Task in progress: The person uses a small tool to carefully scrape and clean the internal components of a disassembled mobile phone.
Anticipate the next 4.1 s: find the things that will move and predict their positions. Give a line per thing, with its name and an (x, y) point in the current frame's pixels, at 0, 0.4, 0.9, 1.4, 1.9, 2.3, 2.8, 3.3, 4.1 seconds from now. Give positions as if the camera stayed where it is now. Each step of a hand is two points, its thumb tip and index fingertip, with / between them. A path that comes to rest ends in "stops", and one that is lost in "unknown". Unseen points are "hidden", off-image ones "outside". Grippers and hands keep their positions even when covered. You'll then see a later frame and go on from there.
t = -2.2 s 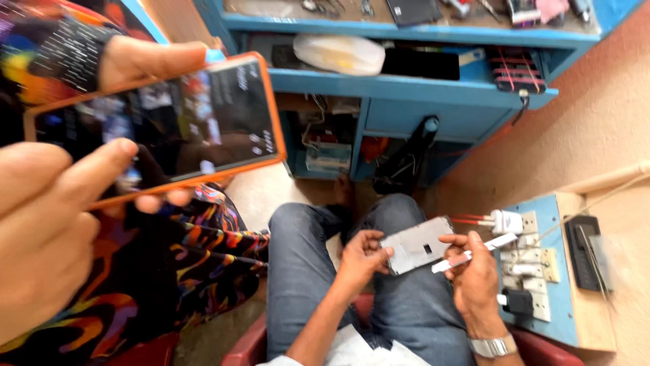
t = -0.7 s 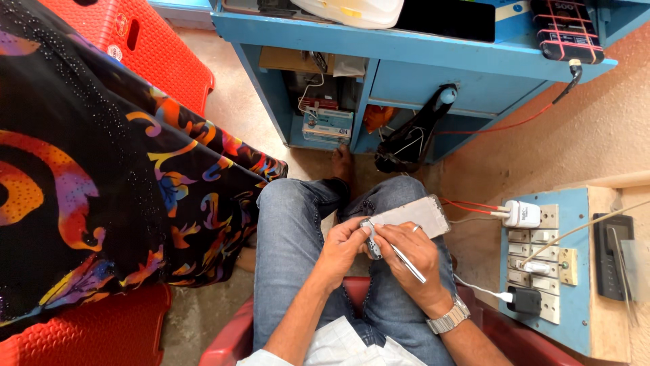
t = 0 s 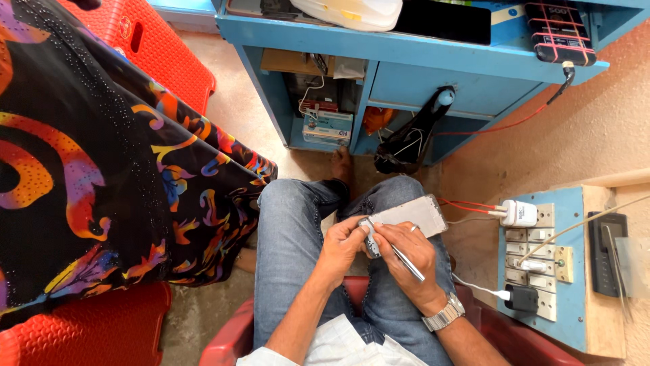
slim metal scraping tool: (399, 255) (396, 256) (399, 257) (426, 227) (434, 229) (427, 229) (423, 229) (414, 244) (400, 253)
left hand: (367, 226)/(377, 224) (365, 226)/(376, 223) (366, 229)/(376, 226) (378, 218)/(375, 211) (384, 218)/(378, 217) (381, 219)/(371, 217) (357, 161)/(354, 160) (373, 230)/(380, 224) (373, 227)/(380, 225)
right hand: (376, 236)/(377, 225) (375, 235)/(378, 224) (376, 239)/(378, 227) (405, 211)/(404, 202) (416, 213)/(410, 206) (410, 214)/(405, 204) (407, 215)/(402, 205) (392, 228)/(394, 218) (382, 233)/(382, 225)

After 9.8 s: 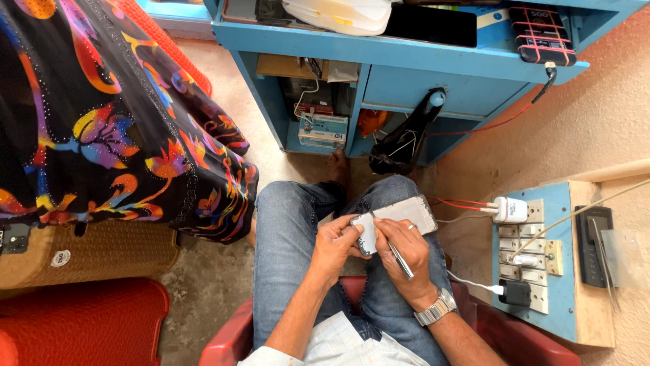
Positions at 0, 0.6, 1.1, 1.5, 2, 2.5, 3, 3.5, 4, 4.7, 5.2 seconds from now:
silver phone chassis: (394, 224) (395, 224) (392, 225) (393, 226) (391, 224) (391, 226) (385, 229) (378, 231) stops
slim metal scraping tool: (394, 249) (408, 242) (412, 234) (410, 234) (412, 232) (425, 233) (428, 236) (432, 236) (427, 238) (417, 244) (418, 239)
left hand: (361, 225)/(369, 220) (360, 227)/(366, 216) (357, 220)/(357, 217) (357, 223)/(359, 215) (329, 189)/(327, 193) (372, 215)/(370, 201) (372, 230)/(369, 220) (365, 232)/(365, 217) stops
right hand: (377, 231)/(377, 221) (391, 225)/(394, 214) (393, 218)/(391, 209) (390, 217)/(391, 209) (393, 216)/(391, 204) (406, 220)/(407, 215) (410, 220)/(406, 208) (413, 215)/(417, 207) (410, 216)/(414, 207) (399, 221)/(400, 214) (401, 218)/(403, 210)

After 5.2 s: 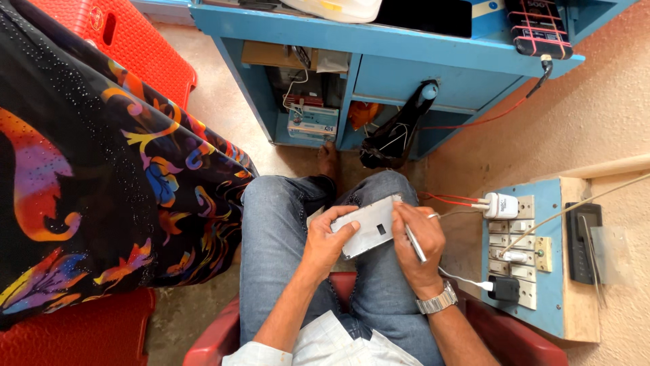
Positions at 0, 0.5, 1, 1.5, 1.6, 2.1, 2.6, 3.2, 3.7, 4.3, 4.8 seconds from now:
slim metal scraping tool: (410, 235) (414, 233) (422, 226) (412, 230) (414, 228) (386, 241) (397, 233) (388, 237) (387, 237) stops
right hand: (394, 213)/(395, 205) (396, 211)/(399, 203) (406, 205)/(408, 197) (397, 207)/(401, 198) (397, 207)/(399, 198) (370, 223)/(371, 212) (381, 215)/(382, 204) (371, 219)/(373, 208) (369, 221)/(369, 211) stops

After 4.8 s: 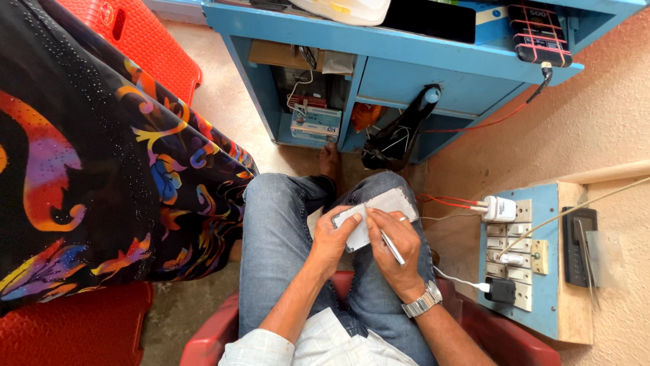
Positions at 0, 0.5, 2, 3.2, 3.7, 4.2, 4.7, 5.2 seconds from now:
slim metal scraping tool: (385, 237) (385, 237) (407, 229) (405, 227) (398, 228) (383, 233) (421, 227) (427, 224)
left hand: (359, 216)/(361, 212) (359, 215)/(362, 212) (361, 218)/(352, 197) (358, 213)/(359, 207) (359, 214)/(359, 206) (363, 215)/(362, 206) (359, 217)/(362, 207) (355, 220)/(359, 211)
right hand: (369, 220)/(370, 209) (369, 220)/(371, 210) (389, 211)/(393, 201) (389, 209)/(393, 201) (383, 211)/(385, 203) (368, 219)/(371, 212) (406, 205)/(408, 197) (411, 204)/(415, 196)

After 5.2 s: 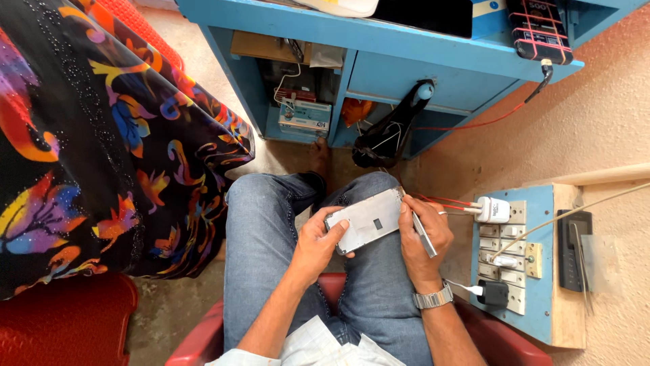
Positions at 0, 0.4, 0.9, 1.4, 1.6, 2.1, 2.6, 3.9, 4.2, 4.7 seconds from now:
slim metal scraping tool: (418, 226) (412, 227) (410, 228) (409, 228) (399, 231) (389, 235) (386, 234) (371, 242) (376, 237) (376, 237)
right hand: (402, 205)/(406, 197) (395, 205)/(400, 196) (393, 208)/(397, 197) (393, 207)/(396, 196) (384, 213)/(386, 203) (373, 218)/(373, 205) (370, 217)/(372, 206) (355, 227)/(353, 217) (360, 222)/(361, 211) (359, 222)/(358, 212)

